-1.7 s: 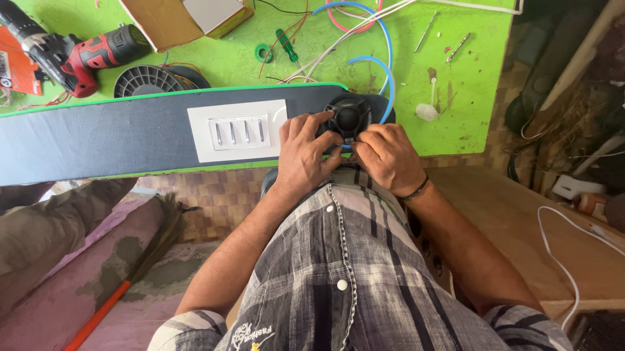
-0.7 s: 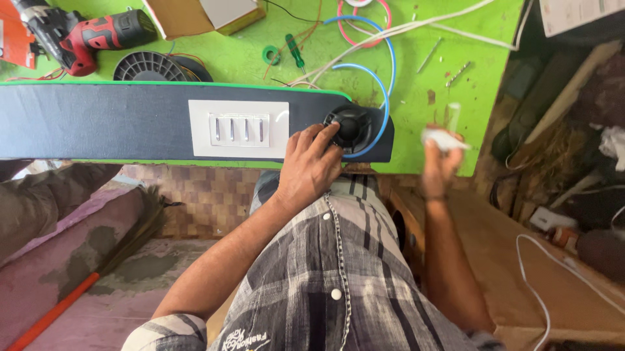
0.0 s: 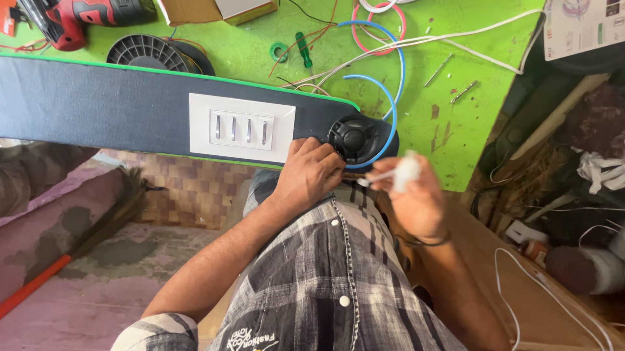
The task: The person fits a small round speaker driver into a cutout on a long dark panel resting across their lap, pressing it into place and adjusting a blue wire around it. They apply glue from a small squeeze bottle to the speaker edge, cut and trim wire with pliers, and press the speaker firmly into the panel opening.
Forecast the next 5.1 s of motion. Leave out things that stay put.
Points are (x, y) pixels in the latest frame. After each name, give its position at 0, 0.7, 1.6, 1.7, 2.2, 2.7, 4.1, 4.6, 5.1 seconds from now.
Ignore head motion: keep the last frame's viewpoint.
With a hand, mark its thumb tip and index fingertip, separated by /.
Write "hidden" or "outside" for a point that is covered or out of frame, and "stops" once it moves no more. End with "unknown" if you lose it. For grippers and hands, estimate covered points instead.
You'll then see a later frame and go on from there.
small white glue squeeze bottle: (406, 173) (392, 164) (396, 179) (405, 182) (395, 175) (386, 169) (380, 171) (377, 171) (382, 171)
left hand: (340, 175)/(338, 169) (341, 192)/(356, 186) (331, 188)/(350, 182) (330, 188)/(350, 181) (331, 187)/(352, 185) (328, 186)/(349, 184) (326, 190)/(350, 184) stops
right hand: (415, 183)/(406, 157) (396, 172)/(392, 156) (398, 189)/(391, 173) (407, 189)/(400, 176) (393, 178)/(388, 174) (384, 171)/(380, 167) (372, 177)/(377, 166) (368, 177)/(376, 164) (374, 175)/(381, 164)

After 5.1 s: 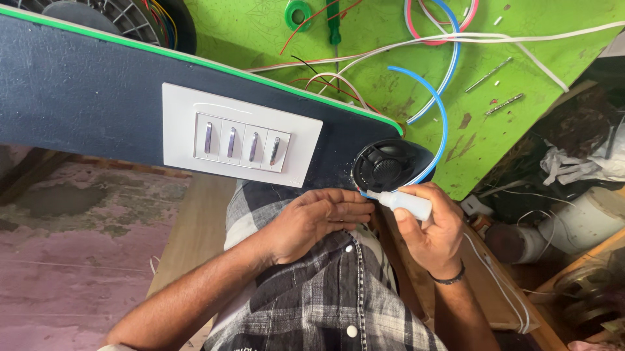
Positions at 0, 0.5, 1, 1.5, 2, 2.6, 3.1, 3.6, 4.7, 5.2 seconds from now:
small white glue squeeze bottle: (408, 205) (399, 204) (404, 198) (402, 199) (401, 199) (443, 210) (455, 238) (403, 246) hidden (270, 169)
left hand: (336, 209)/(365, 201) (337, 209)/(368, 199) (340, 205)/(368, 199) (337, 204)/(367, 198) (337, 204)/(369, 197) (349, 201)/(368, 198) (459, 280)/(473, 231) (393, 292)/(460, 179) unknown
right hand: (397, 207)/(405, 191) (390, 210)/(396, 187) (393, 202)/(401, 183) (392, 202)/(402, 181) (390, 204)/(398, 185) (455, 227)/(446, 194) (431, 260)/(439, 203) (441, 209)/(436, 180) (418, 180)/(419, 156) (500, 135)/(483, 125)

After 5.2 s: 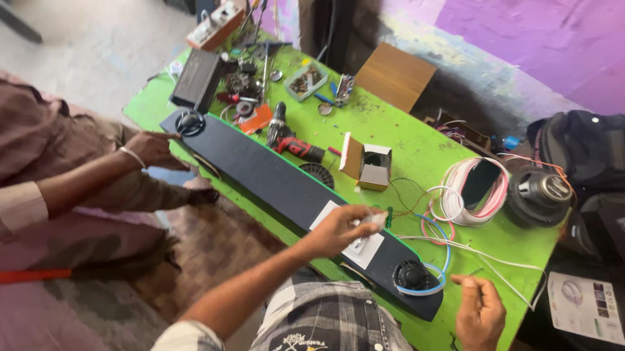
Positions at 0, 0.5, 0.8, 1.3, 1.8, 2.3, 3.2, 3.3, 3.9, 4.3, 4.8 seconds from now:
small white glue squeeze bottle: (372, 222) (297, 171) (273, 146) (258, 142) (256, 152) (277, 143) (394, 267) (389, 265) (386, 255) (383, 249) (395, 243)
blue-handled cutting pliers: (329, 96) (329, 96) (329, 96) (329, 89) (327, 91) (349, 104) (467, 334) (453, 321) (437, 303) (436, 302) (445, 292)
left hand: (378, 227)/(383, 217) (301, 178)/(306, 166) (274, 151)/(279, 141) (258, 149)/(263, 140) (256, 154)/(264, 148) (277, 143)/(288, 136) (399, 287)/(411, 271) (391, 285)/(412, 268) (382, 269)/(409, 251) (383, 271)/(405, 212) (395, 255)/(418, 230)
right hand: (469, 281)/(461, 280) (377, 211)/(382, 210) (332, 107)/(339, 103) (316, 87)/(319, 72) (315, 87)/(319, 86) (366, 82)/(368, 84) (472, 337)/(492, 298) (460, 320)/(473, 276) (436, 320)/(449, 254) (434, 316)/(442, 251) (438, 311)/(461, 245)

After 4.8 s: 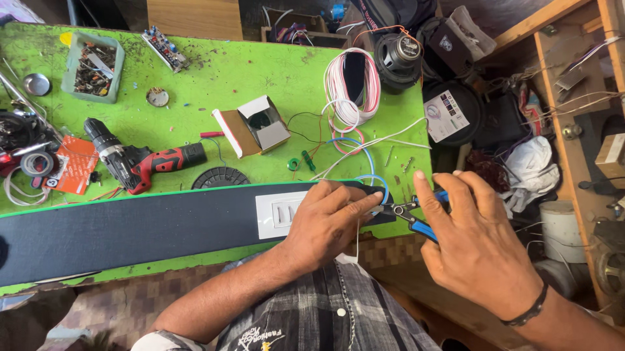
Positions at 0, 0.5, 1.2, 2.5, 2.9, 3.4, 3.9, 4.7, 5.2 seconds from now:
small white glue squeeze bottle: (363, 214) (347, 196) (328, 180) (334, 178) (334, 167) (332, 171) (333, 171) (323, 177) (328, 185)
blue-handled cutting pliers: (415, 213) (396, 197) (384, 177) (382, 174) (372, 171) (364, 175) (356, 175) (361, 180) (369, 186)
left hand: (367, 220)/(380, 192) (369, 212)/(347, 183) (354, 189)/(336, 167) (348, 189)/(349, 170) (344, 179)/(346, 159) (346, 184)/(345, 158) (343, 182)/(344, 158) (315, 165)/(329, 161) (320, 174)/(334, 167)
right hand: (430, 240)/(419, 177) (385, 214)/(403, 163) (368, 189)/(382, 146) (370, 180)/(379, 141) (350, 179)/(369, 134) (344, 188)/(370, 140) (339, 177)/(354, 152) (345, 191)/(375, 147) (350, 195)/(390, 151)

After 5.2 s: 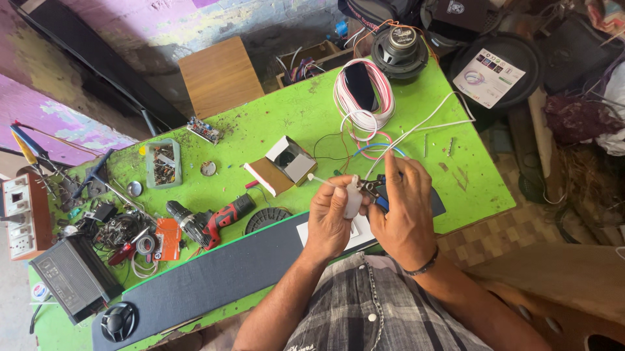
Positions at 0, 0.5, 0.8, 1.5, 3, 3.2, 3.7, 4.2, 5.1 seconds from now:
small white glue squeeze bottle: (352, 200) (352, 203) (355, 205) (375, 197) (373, 201) (371, 198) (370, 200) (374, 200) (374, 203)
blue-handled cutting pliers: (377, 192) (399, 191) (404, 183) (398, 199) (390, 209) (390, 199) (386, 202) (391, 204) (406, 202)
left hand: (340, 192)/(354, 181) (361, 205)/(364, 194) (362, 203)/(367, 194) (384, 208)/(386, 183) (380, 208)/(384, 194) (381, 205)/(380, 188) (378, 205)/(379, 189) (384, 207)/(385, 192) (376, 205)/(377, 189)
right hand: (375, 202)/(392, 151) (400, 203)/(389, 155) (403, 195)/(391, 181) (397, 212)/(417, 159) (386, 212)/(386, 193) (383, 211)/(398, 175) (380, 209)/(385, 193) (385, 207)/(389, 190) (394, 209)/(390, 184)

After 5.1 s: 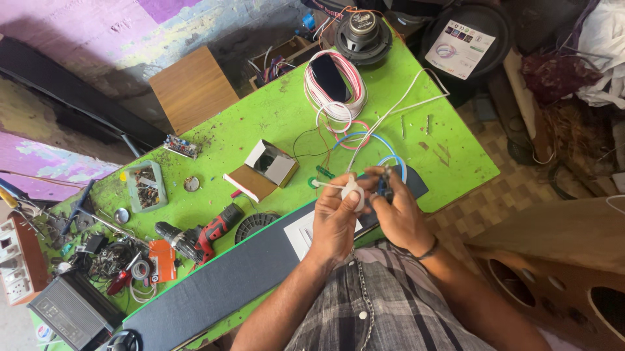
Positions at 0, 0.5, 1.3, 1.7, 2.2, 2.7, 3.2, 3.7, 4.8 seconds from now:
small white glue squeeze bottle: (353, 194) (356, 201) (389, 209) (413, 213) (421, 220) (412, 221) (411, 219) (417, 217) (400, 214)
blue-handled cutting pliers: (384, 187) (373, 195) (406, 214) (434, 226) (442, 226) (431, 228) (423, 225) (431, 225) (408, 256)
left hand: (355, 196)/(354, 179) (351, 203)/(357, 188) (389, 214)/(395, 200) (410, 209)/(419, 204) (416, 209)/(430, 197) (409, 220)/(423, 213) (411, 218)/(420, 213) (418, 218)/(426, 210) (402, 226)/(408, 214)
right hand: (373, 196)/(367, 172) (371, 209)/(372, 165) (396, 224)/(407, 190) (425, 228)/(427, 215) (432, 235)/(454, 195) (423, 241)/(448, 192) (417, 225)/(428, 207) (422, 237)/(457, 192) (393, 272)/(386, 243)

